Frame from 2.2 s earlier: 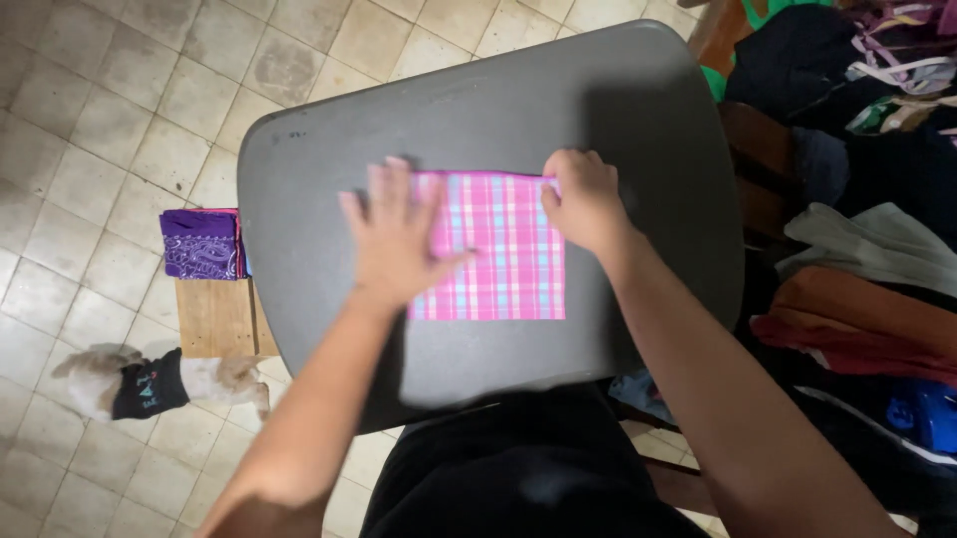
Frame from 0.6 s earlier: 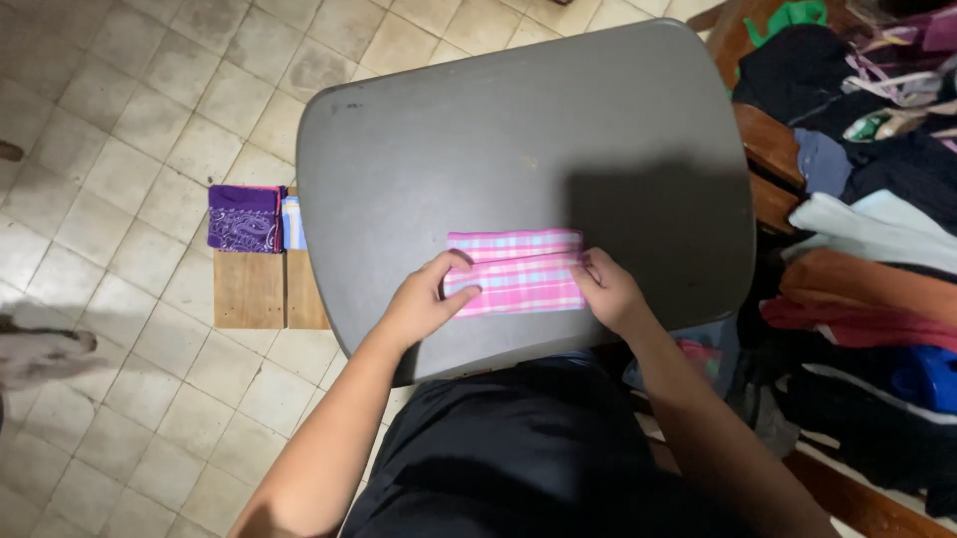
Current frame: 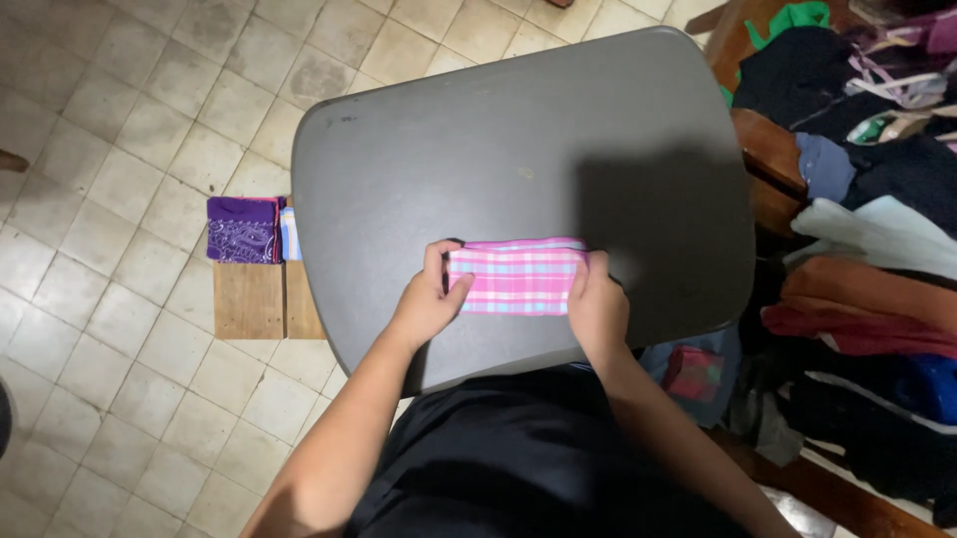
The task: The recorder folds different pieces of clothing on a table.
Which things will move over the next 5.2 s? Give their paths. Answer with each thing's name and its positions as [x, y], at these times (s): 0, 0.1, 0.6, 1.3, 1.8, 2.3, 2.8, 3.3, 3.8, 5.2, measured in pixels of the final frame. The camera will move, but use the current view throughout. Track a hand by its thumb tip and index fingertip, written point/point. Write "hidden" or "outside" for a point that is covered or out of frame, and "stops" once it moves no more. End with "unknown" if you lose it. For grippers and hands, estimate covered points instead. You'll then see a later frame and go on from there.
pink plaid handkerchief: [516, 278] [515, 276] [522, 263] [513, 255] [511, 277] [512, 287] stops
left hand: [473, 279]/[455, 247] [466, 279]/[457, 250] [480, 288]/[465, 244] [463, 219]/[442, 173] [449, 253]/[455, 249] [448, 309]/[459, 299] [460, 311]/[460, 301] [463, 316]/[458, 298] [534, 332]/[555, 313] [542, 360]/[562, 318]
right hand: [580, 263]/[584, 265] [575, 263]/[584, 259] [595, 247]/[598, 238] [567, 200]/[571, 192] [584, 244]/[588, 231] [583, 296]/[575, 291] [569, 303]/[574, 293] [559, 307]/[565, 295] [562, 311]/[566, 296] [581, 262]/[587, 253]

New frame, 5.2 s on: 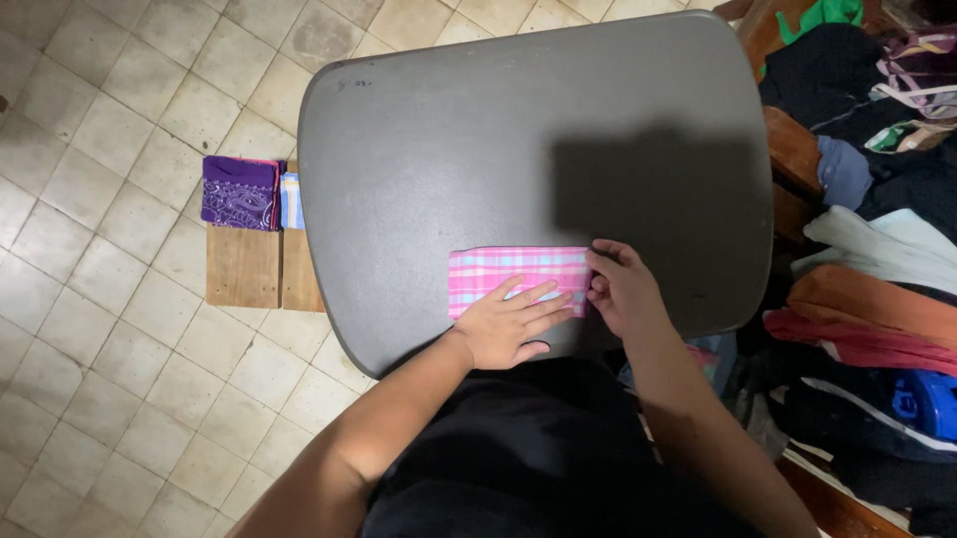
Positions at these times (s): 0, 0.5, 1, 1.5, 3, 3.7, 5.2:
left hand: [544, 352]/[569, 311] [534, 361]/[549, 326] [457, 330]/[454, 307] [471, 323]/[459, 302] [439, 305]/[454, 291] [450, 278]/[455, 274] [553, 338]/[568, 308]
right hand: [592, 255]/[598, 246] [538, 261]/[533, 255] [484, 333]/[476, 310] [476, 318]/[470, 301] [493, 331]/[462, 305] [507, 351]/[472, 331] [573, 269]/[582, 253]

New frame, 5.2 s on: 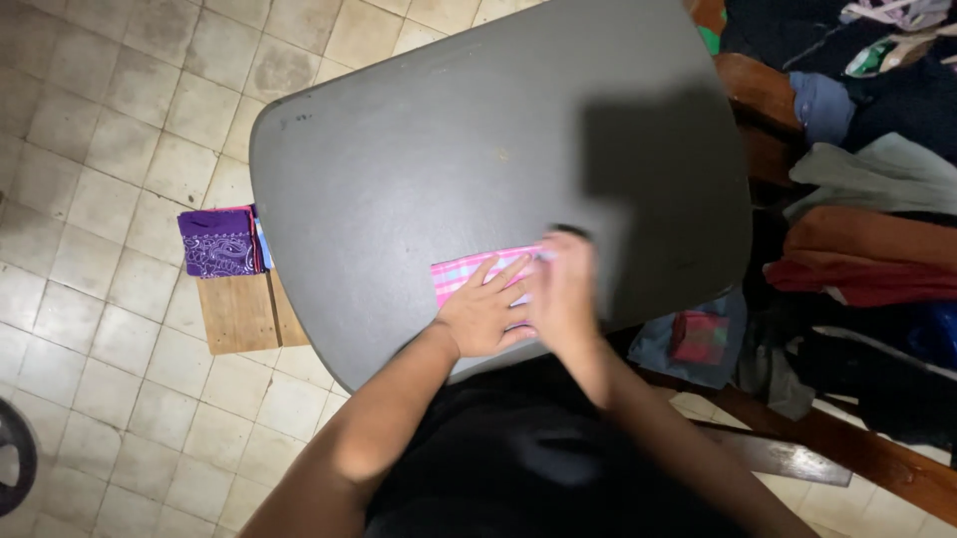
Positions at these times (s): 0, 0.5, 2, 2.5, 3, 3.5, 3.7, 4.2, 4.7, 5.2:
pink plaid handkerchief: [495, 281] [506, 274] [503, 264] [505, 278] [504, 241] [501, 243] [504, 248] [512, 241] [506, 247] [507, 249]
left hand: [534, 336]/[546, 302] [496, 314]/[502, 285] [463, 337]/[488, 278] [467, 305]/[476, 298] [483, 282]/[469, 251] [479, 261]/[469, 255] [484, 260]/[468, 234] [502, 282]/[518, 260] [487, 268]/[492, 241] [489, 272]/[477, 231]
right hand: [537, 266]/[543, 247] [486, 280]/[497, 231] [524, 317]/[531, 286] [537, 323]/[533, 289] [536, 263]/[535, 260] [521, 263]/[540, 228] [520, 279]/[515, 250] [520, 281]/[528, 246] [514, 273]/[523, 230] [517, 272]/[529, 229]

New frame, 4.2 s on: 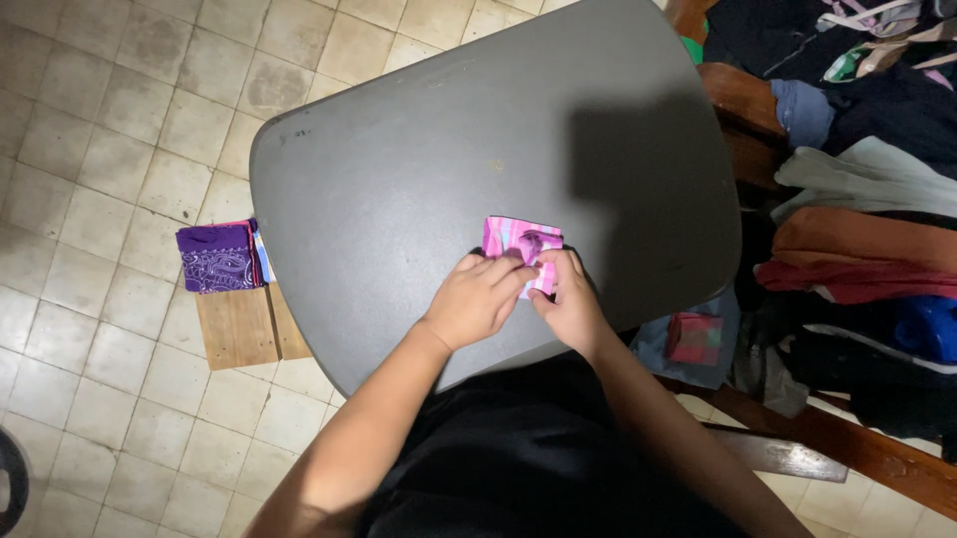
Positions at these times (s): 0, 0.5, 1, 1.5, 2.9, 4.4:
pink plaid handkerchief: [523, 253] [518, 259] [519, 261] [524, 261] [526, 253] [440, 318]
left hand: [516, 293]/[531, 271] [500, 279]/[504, 253] [501, 284]/[489, 244] [509, 283]/[492, 236] [515, 289]/[509, 232] [411, 335]/[387, 317]
right hand: [532, 292]/[539, 257] [525, 284]/[534, 242] [528, 283]/[540, 240] [545, 275]/[546, 240] [473, 273]/[490, 221] [452, 307]/[453, 284]

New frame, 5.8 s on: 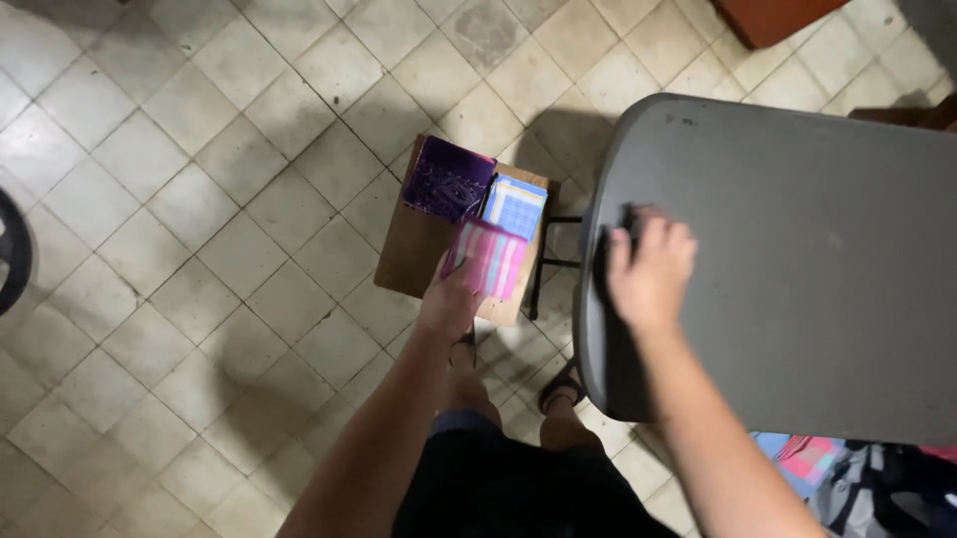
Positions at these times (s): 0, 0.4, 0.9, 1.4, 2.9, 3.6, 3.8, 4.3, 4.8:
pink plaid handkerchief: [487, 259] [504, 211] [500, 211] [489, 221] [489, 221] hidden hidden hidden hidden
left hand: [489, 289]/[480, 257] [490, 220]/[489, 208] [483, 218]/[479, 206] [478, 239]/[465, 250] outside outside outside outside outside
right hand: [616, 235]/[641, 213] [614, 226]/[643, 189] [610, 222]/[637, 187] [613, 220]/[643, 183] outside outside outside outside outside

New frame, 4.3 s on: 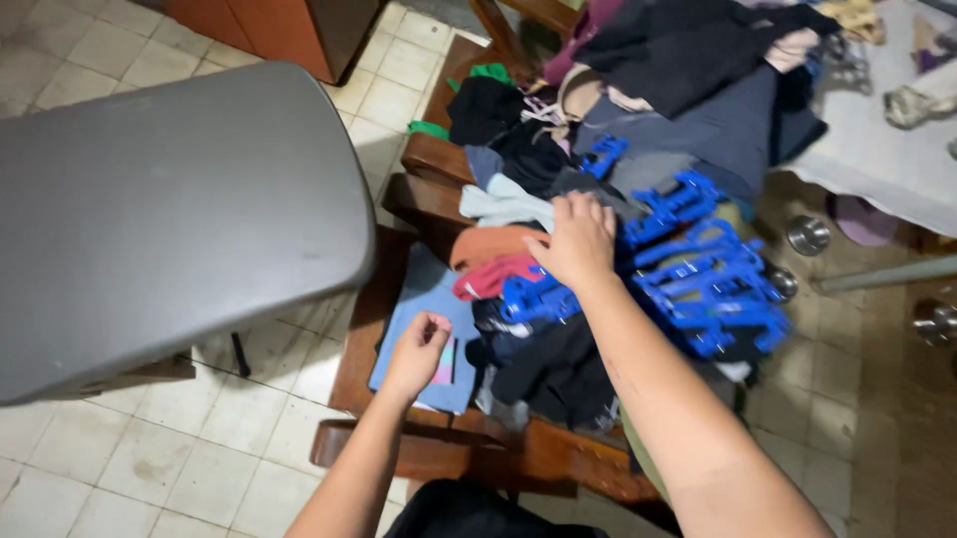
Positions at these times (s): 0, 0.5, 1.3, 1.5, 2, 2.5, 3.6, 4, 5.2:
bunch of blue hangers with clothes: [673, 276] [680, 304] [672, 290] [670, 288] [667, 280] stops
dark gray garment: [595, 194] [576, 230] [584, 235] [573, 229] [565, 255] stops
blue clip hanger: [604, 155] [604, 155] [604, 155] [565, 160] [544, 141] [520, 196] [608, 173] [606, 166] [599, 182]
light gray sock: hidden hidden hidden [522, 195] [498, 215] [448, 253] [472, 215] [485, 193] hidden
pale pink patterned cloth: [561, 139] [561, 139] [561, 139] [561, 139] [561, 139] [561, 139] [591, 157] [552, 163] [511, 201]
left hand: [447, 324]/[445, 325] [514, 214]/[507, 219] [550, 215]/[555, 227] [508, 191]/[521, 183] [479, 205]/[489, 200] [440, 271]/[444, 271] [553, 147]/[570, 127] [540, 142]/[537, 118] [475, 222]/[499, 219]
right hand: [528, 241]/[559, 198] [571, 260]/[586, 246] [589, 264]/[601, 250] [584, 237]/[600, 248] [533, 227]/[538, 228] [555, 237]/[552, 240] [599, 200]/[591, 197] [599, 181]/[593, 181] [595, 185]/[583, 202]

